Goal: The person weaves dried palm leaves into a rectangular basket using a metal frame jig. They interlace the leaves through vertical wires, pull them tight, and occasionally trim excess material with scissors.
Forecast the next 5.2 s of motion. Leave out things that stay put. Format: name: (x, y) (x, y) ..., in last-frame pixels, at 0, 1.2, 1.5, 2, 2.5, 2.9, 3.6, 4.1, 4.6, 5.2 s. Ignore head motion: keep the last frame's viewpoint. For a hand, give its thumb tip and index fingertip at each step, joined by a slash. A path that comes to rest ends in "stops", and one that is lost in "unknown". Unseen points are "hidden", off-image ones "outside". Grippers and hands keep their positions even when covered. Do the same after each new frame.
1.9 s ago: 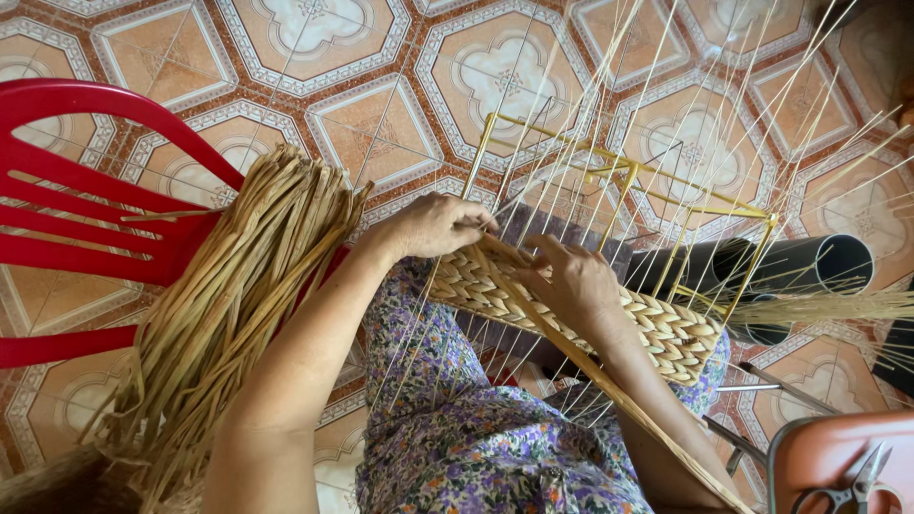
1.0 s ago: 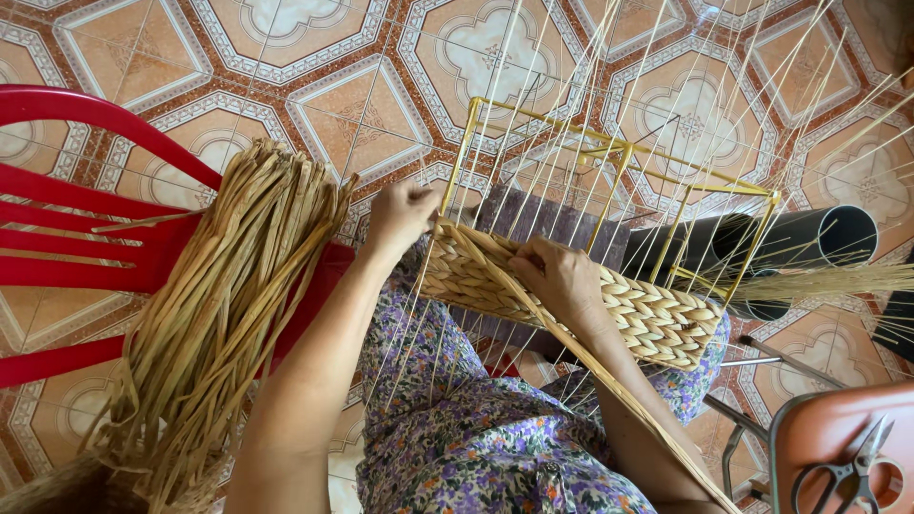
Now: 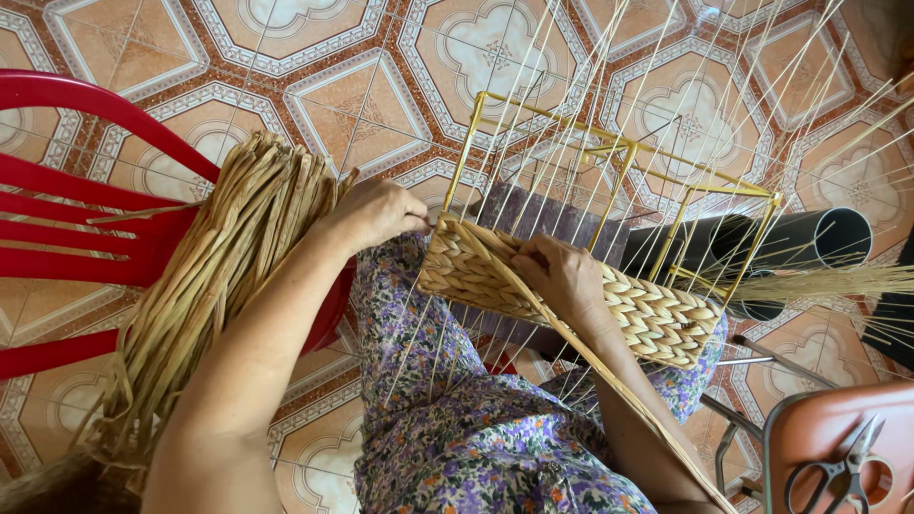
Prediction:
pale dried leaf strand: (600, 370) (629, 168) (646, 263) (567, 268) (657, 298) (627, 327) (549, 282) (704, 279) (664, 184) (698, 249)
brownish dried leaf strand: (497, 244) (514, 263) (539, 299) (559, 326) (536, 223) (552, 120) (550, 254) (561, 256) (625, 315) (587, 301)
left hand: (418, 231)/(416, 232) (464, 211)/(470, 212) (475, 222)/(473, 224) (453, 179)/(452, 181) (492, 223)/(480, 223) (479, 212)/(479, 216) (481, 184)/(479, 186) (503, 234)/(508, 228) (500, 228)/(502, 227) (525, 219)/(522, 225)
right hand: (516, 261)/(530, 259) (545, 168)/(532, 165) (567, 228)/(550, 207) (563, 271)/(571, 256) (555, 237)/(553, 230) (541, 196)/(532, 205) (567, 266)/(575, 255) (588, 240)/(586, 239) (575, 197)/(562, 196) (590, 270)/(603, 276)

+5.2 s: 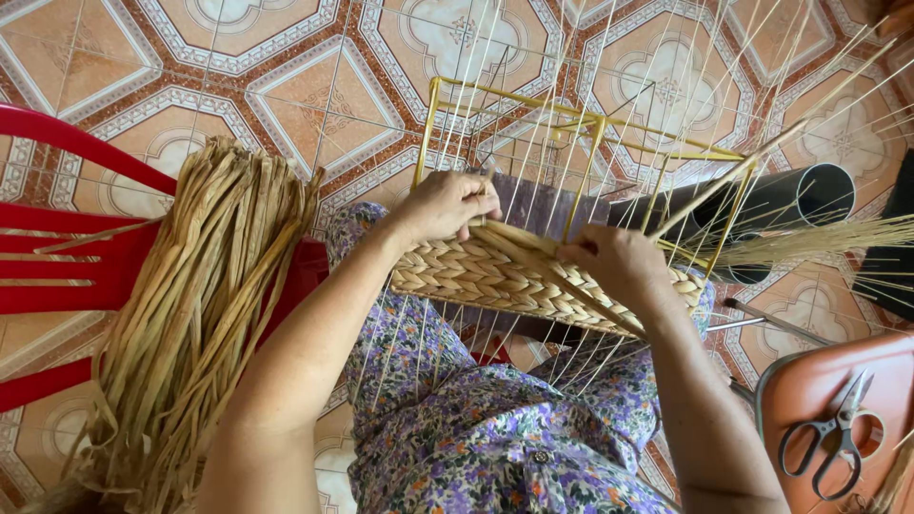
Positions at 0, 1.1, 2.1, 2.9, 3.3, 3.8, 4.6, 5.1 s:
pale dried leaf strand: (671, 221) (641, 294) (536, 264) (724, 166) (693, 216) (595, 261) (546, 251) (610, 315)
brownish dried leaf strand: (564, 284) (675, 121) (624, 274) (566, 281) (584, 282) (578, 280) (634, 122) (587, 254)
left hand: (493, 206)/(492, 212) (491, 210)/(490, 211) (506, 208)/(509, 195) (514, 219)/(515, 222) (529, 240)/(524, 235) (522, 212)/(520, 217) (534, 213)/(535, 215) (556, 227)/(560, 230)
right hand: (565, 252)/(579, 257) (525, 209)/(521, 209) (549, 290)/(561, 278) (594, 209)/(585, 209) (602, 252)/(610, 219) (601, 271)/(613, 256) (562, 221)/(558, 224) (610, 257)/(628, 263)

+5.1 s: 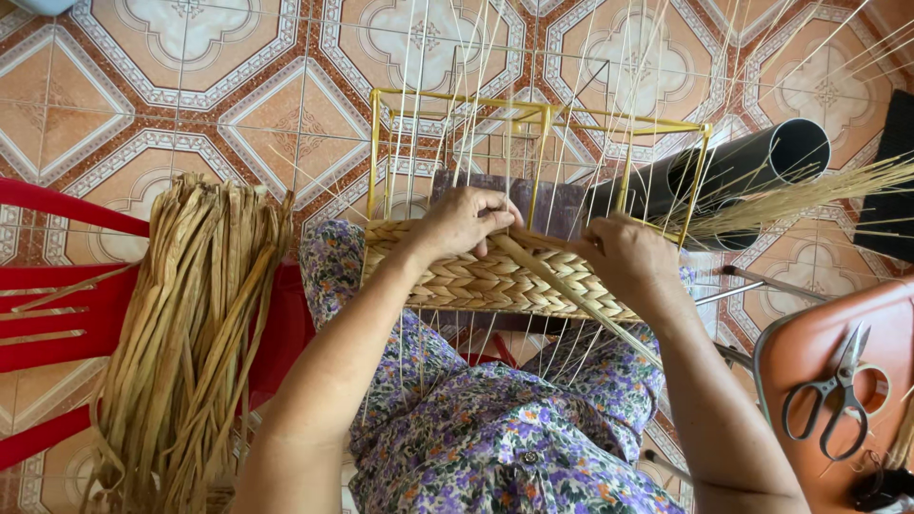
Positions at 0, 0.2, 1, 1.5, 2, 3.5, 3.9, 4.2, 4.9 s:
pale dried leaf strand: (578, 300) (577, 297) (609, 113) (530, 97) (531, 139) hidden (579, 267) (659, 316) (615, 257)
brownish dried leaf strand: (550, 241) (551, 244) (554, 262) (556, 273) (558, 277) (575, 227) (591, 253) (581, 251) (586, 264)
left hand: (512, 219)/(518, 221) (501, 205)/(497, 204) (518, 225)/(515, 233) (510, 224)/(527, 207) (521, 226)/(515, 227) (535, 214)/(542, 214) (554, 218)/(558, 221) (560, 248)/(561, 246) (553, 230)/(553, 234)
right hand: (569, 242)/(590, 245) (574, 248)/(592, 247) (519, 202)/(512, 181) (547, 203)/(549, 166) (564, 219)/(558, 197) (574, 243)/(566, 232) (604, 260)/(616, 252) (613, 262)/(600, 256) (604, 248)/(616, 224)

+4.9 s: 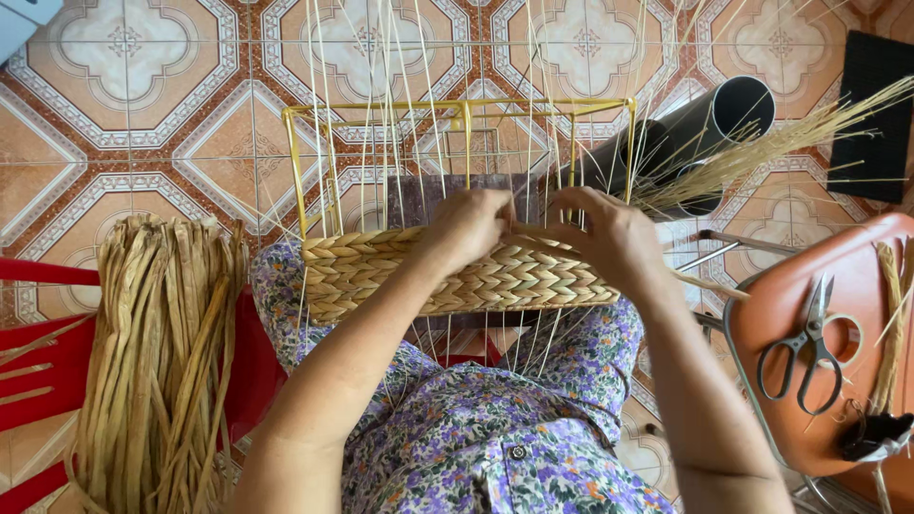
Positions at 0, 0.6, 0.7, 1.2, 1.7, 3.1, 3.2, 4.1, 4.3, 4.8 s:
partly woven basket on yellow metal frame: (463, 217) (469, 214) (469, 215) (467, 216) (458, 213) (454, 212) (454, 211) (451, 218) (444, 216) (456, 212)
pale dried leaf strand: (571, 237) (648, 214) (664, 234) (562, 254) (600, 281) (590, 223) (586, 228) (672, 268) (675, 287) (600, 242)
brownish dried leaf strand: (543, 248) (549, 261) (569, 290) (544, 191) (565, 229) (575, 261) (578, 260) (570, 206) (573, 208) (595, 225)
left hand: (504, 219)/(505, 223) (508, 211)/(507, 193) (519, 214)/(523, 215) (521, 224)/(522, 224) (533, 215)/(538, 217) (550, 219)/(555, 218) (545, 197)/(550, 205) (548, 220)/(550, 217) (544, 212)/(549, 216) (576, 203)/(581, 206)
right hand: (550, 230)/(560, 205) (576, 276)/(562, 237) (578, 297)/(552, 283) (548, 202)/(547, 203) (581, 232)/(607, 232) (598, 233)/(615, 221) (599, 231)/(616, 226) (572, 211)/(571, 206) (573, 220)/(575, 216) (615, 231)/(633, 230)

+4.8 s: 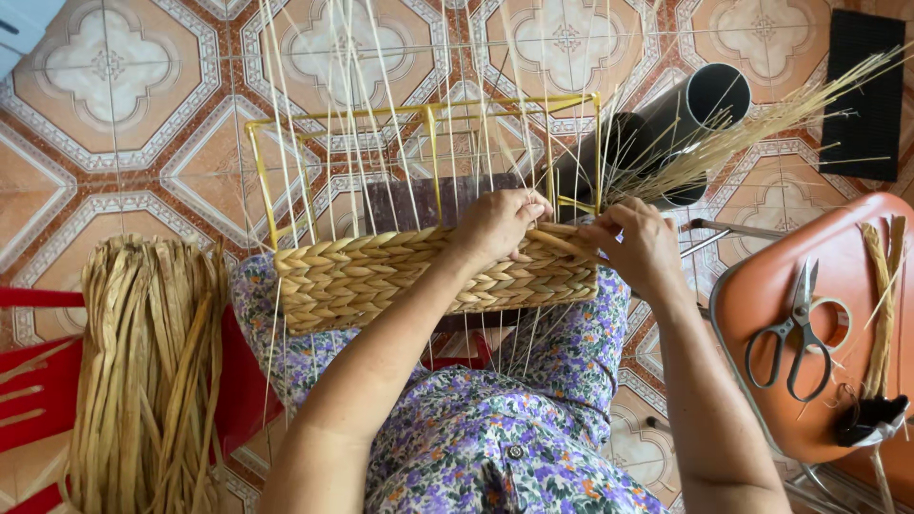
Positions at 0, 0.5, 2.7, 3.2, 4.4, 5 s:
partly woven basket on yellow metal frame: (431, 223) (453, 222) (416, 223) (419, 220) (417, 222) (412, 221)
pale dried leaf strand: (568, 247) (591, 261) (591, 261) (555, 248) (651, 300) (574, 274)
brownish dried leaf strand: (564, 230) (552, 229) (552, 229) (543, 231) hidden (555, 231)
thick curved dried leaf strand: hidden hidden hidden (783, 184) (737, 243) (853, 254)
left hand: (543, 210)/(549, 212) (102, 312)/(99, 304) (505, 250)/(504, 238) (529, 227)/(521, 223) (520, 242)/(513, 239) (506, 235)/(502, 229)
right hand: (584, 235)/(602, 232) (667, 259)/(668, 251) (779, 283)/(804, 268) (580, 218)/(577, 207) (523, 236)/(532, 225) (658, 246)/(659, 241)

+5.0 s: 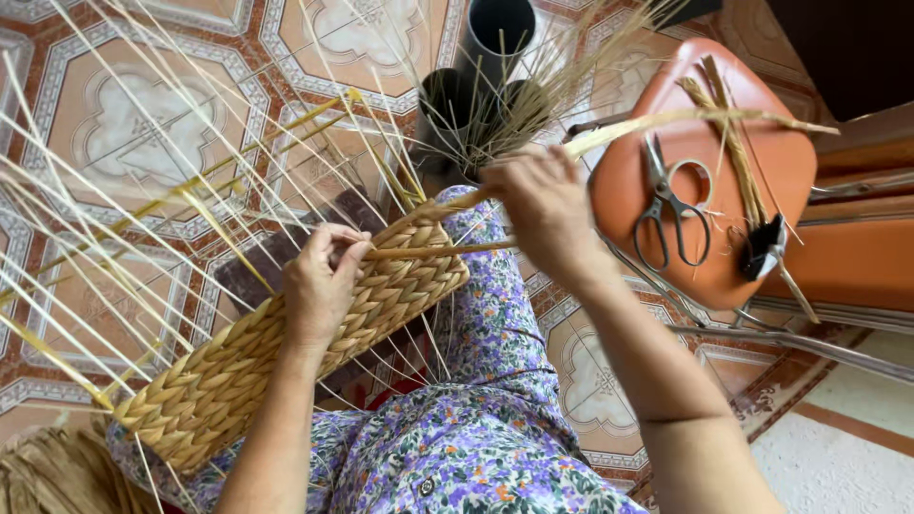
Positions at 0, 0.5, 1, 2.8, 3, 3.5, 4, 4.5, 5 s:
thick curved dried leaf strand: (657, 120) (728, 218) (673, 279) (682, 286) (648, 306) (429, 302) (417, 372) (401, 379) (396, 380)
left hand: (364, 242)/(358, 239) (270, 281)/(265, 263) outside (362, 327)/(365, 313) (365, 328)/(365, 314) (83, 487)/(74, 482) (139, 463)/(133, 467) (164, 442)/(151, 449) outside
right hand: (493, 192)/(489, 188) (671, 319)/(657, 318) (591, 302)/(572, 282) (747, 188)/(739, 188) (664, 218)/(664, 218) (440, 309)/(439, 299) (395, 347)/(389, 338) (373, 360)/(372, 352) (371, 364)/(368, 355)

